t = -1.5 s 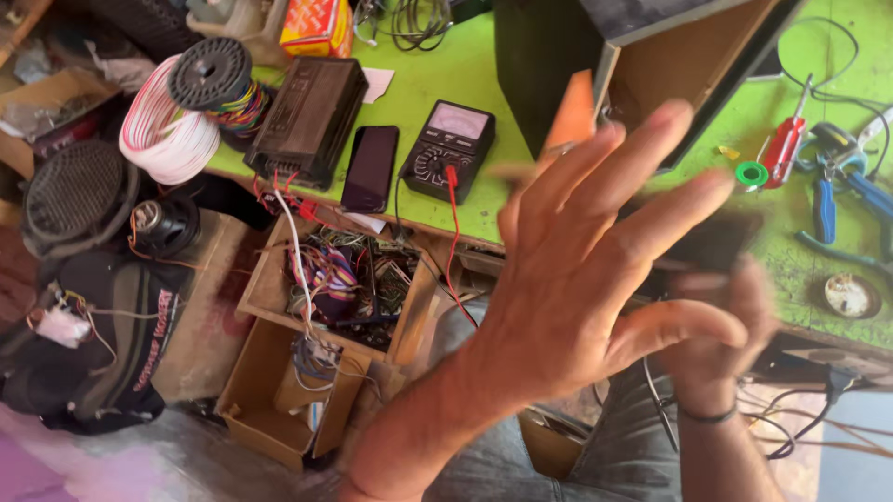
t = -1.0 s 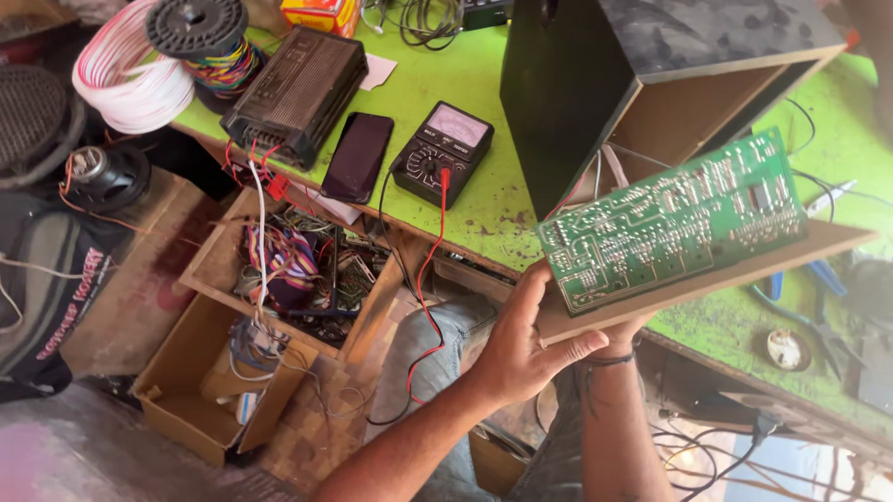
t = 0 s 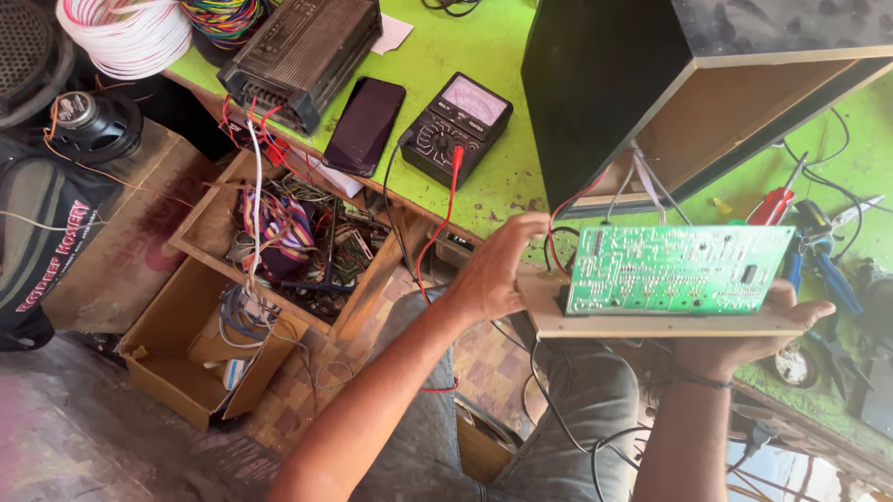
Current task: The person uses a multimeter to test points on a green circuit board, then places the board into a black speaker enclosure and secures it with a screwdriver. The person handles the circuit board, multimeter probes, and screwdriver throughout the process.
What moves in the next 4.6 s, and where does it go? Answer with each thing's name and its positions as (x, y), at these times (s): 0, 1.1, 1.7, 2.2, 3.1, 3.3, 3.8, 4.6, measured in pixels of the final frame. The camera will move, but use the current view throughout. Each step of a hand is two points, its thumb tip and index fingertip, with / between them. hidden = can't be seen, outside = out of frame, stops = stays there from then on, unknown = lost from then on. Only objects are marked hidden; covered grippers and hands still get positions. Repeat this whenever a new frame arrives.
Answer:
green circuit board on wooden panel: (673, 276) (649, 274) (628, 266) (623, 270) (633, 274) stops
left hand: (544, 294)/(550, 230) (519, 272)/(510, 240) (507, 264)/(499, 228) (486, 260)/(495, 239) (489, 263)/(499, 243) (494, 262)/(501, 242) (501, 273)/(504, 244) (503, 264)/(502, 244)
right hand: (833, 315)/(756, 296) (790, 313)/(724, 287) (751, 301)/(692, 282) (750, 303)/(689, 288) (770, 308)/(705, 292) (770, 311)/(706, 298) (782, 313)/(713, 301) (767, 314)/(707, 288)

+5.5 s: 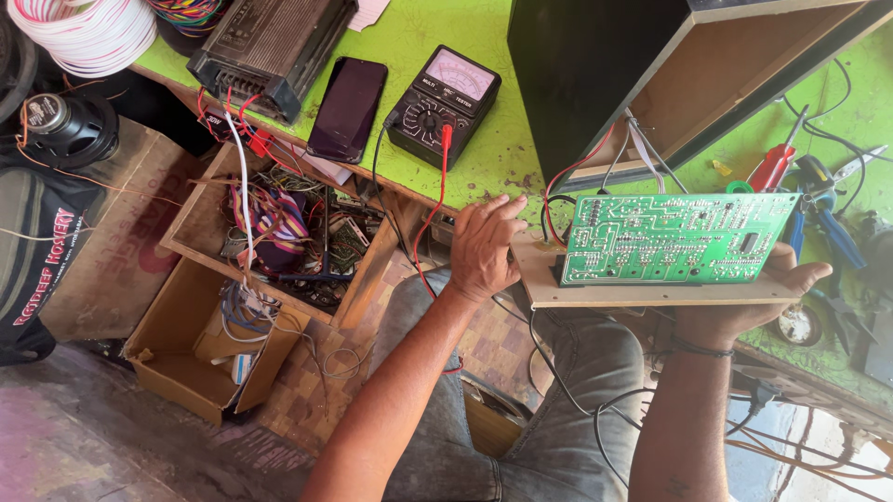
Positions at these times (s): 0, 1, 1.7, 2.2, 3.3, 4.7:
green circuit board on wooden panel: (673, 245) (676, 248) (666, 247) (671, 248) (653, 246) (640, 242)
left hand: (523, 248)/(520, 225) (514, 248)/(520, 224) (529, 252)/(519, 228) (512, 241)/(520, 228) (503, 250)/(509, 225) (552, 315)/(578, 209)
right hand: (834, 275)/(758, 255) (840, 279)/(770, 254) (828, 274)/(755, 252) (829, 277)/(760, 249) (808, 276)/(742, 248) (801, 249)/(721, 238)

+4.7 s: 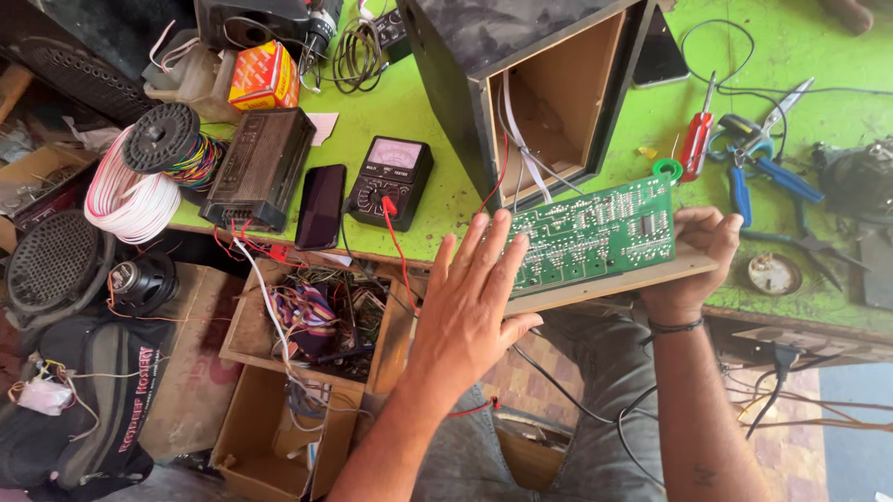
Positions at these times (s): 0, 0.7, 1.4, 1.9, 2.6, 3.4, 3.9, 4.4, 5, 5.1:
green circuit board on wooden panel: (593, 241) (602, 228) (629, 229) (600, 245) (623, 233) stops
red multimeter probe: hidden hidden hidden hidden hidden hidden (610, 457) outside outside (665, 438)
black multimeter probe: hidden hidden hidden hidden hidden hidden (625, 446) (737, 464) (535, 468) (322, 395)
left hand: (541, 326)/(519, 231) (567, 329)/(492, 202) (577, 335)/(517, 210) (530, 323)/(454, 251) (483, 408)/(454, 405) (359, 398)/(407, 415) (271, 478)/outside (448, 482)/(449, 456) (407, 442)/(410, 377) (302, 431)/(333, 350)
right hand: (761, 202)/(686, 214) (764, 211)/(703, 221) (827, 206)/(753, 219) (892, 261)/(782, 239) outside/(848, 253) outside/(468, 448) (588, 421)/(597, 423) outside/(758, 450) (573, 491)/(578, 429) (628, 397)/(639, 359)

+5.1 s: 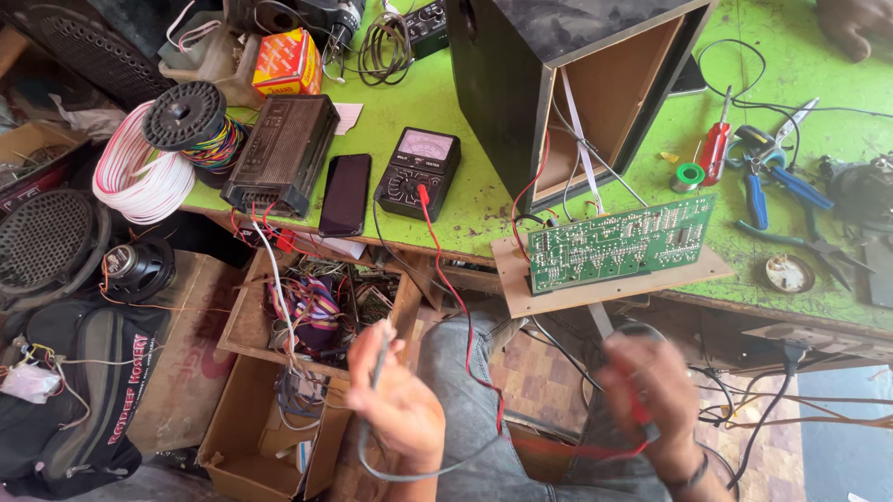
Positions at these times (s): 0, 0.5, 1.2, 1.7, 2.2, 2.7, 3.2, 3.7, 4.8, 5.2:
red multimeter probe: (632, 397) (592, 322) (575, 336) (576, 332) (583, 336) (580, 337) (581, 337) (581, 336) (583, 338) (633, 346)
black multimeter probe: (380, 363) (520, 299) (500, 299) (501, 297) (503, 295) (503, 297) (503, 296) (504, 297) (505, 299) (505, 305)
left hand: (366, 388)/(386, 329) (523, 312)/(518, 284) (510, 304)/(513, 279) (506, 299)/(511, 277) (508, 299)/(513, 278) (511, 301)/(514, 277) (511, 301)/(514, 277) (513, 302)/(516, 275) stops
right hand: (607, 370)/(615, 341) (561, 298)/(573, 278) (548, 308)/(556, 285) (549, 307)/(556, 284) (553, 308)/(560, 285) (553, 309)/(560, 287) (555, 309)/(562, 288) (556, 308)/(563, 287) (554, 308)/(564, 288) (586, 328)/(595, 300)

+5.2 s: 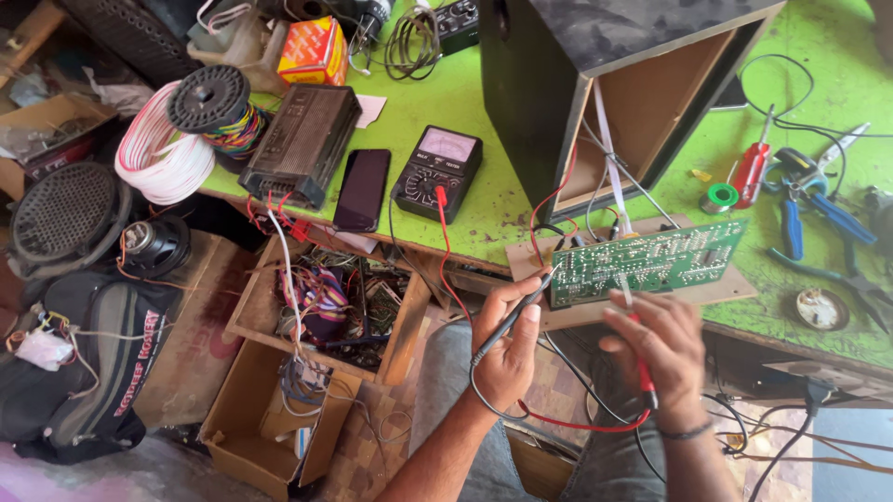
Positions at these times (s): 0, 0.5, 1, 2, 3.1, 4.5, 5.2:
green circuit board on wooden panel: (642, 268) (627, 231) (647, 244) (613, 211) (589, 204) (597, 208) (596, 213)
red multimeter probe: (642, 360) (650, 324) (649, 345) (618, 317) (647, 204) (654, 217) (655, 233)
black multimeter probe: (518, 310) (545, 256) (545, 242) (555, 235) (518, 185) (509, 185) (522, 195)
left hand: (532, 309)/(535, 285) (557, 263)/(556, 230) (571, 239)/(568, 213) (575, 206)/(566, 172) (553, 180)/(553, 165) (548, 172)/(547, 170) (551, 183)/(548, 176)
right hand: (597, 338)/(608, 312) (607, 287)/(616, 273) (614, 296)/(621, 292) (588, 279)/(587, 263) (615, 191)/(627, 157) (624, 206)/(628, 182) (624, 221)/(613, 191)

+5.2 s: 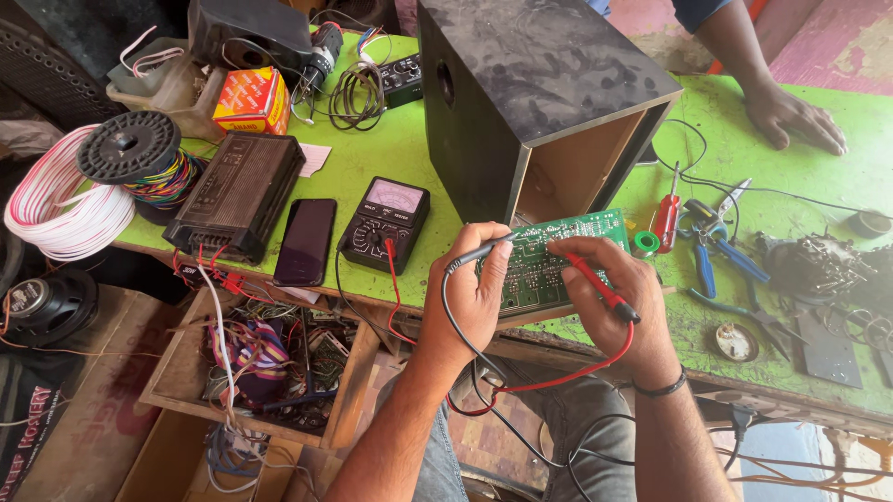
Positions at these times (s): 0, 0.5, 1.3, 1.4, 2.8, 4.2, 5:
red multimeter probe: (597, 283) (592, 289) (582, 291) (579, 294) (585, 292) (599, 304) (593, 304)
black multimeter probe: (481, 252) (484, 252) (476, 254) (474, 254) (476, 253) (495, 263) (496, 263)
left hand: (507, 243)/(503, 235) (511, 244)/(507, 231) (501, 251)/(503, 240) (500, 249)/(503, 237) (506, 246)/(506, 231) (521, 256)/(516, 241) (521, 258)/(515, 246)
right hand: (570, 273)/(559, 247) (561, 280)/(553, 253) (557, 284)/(553, 255) (556, 283)/(552, 253) (558, 284)/(556, 254) (566, 287)/(567, 259) (562, 293)/(560, 265)

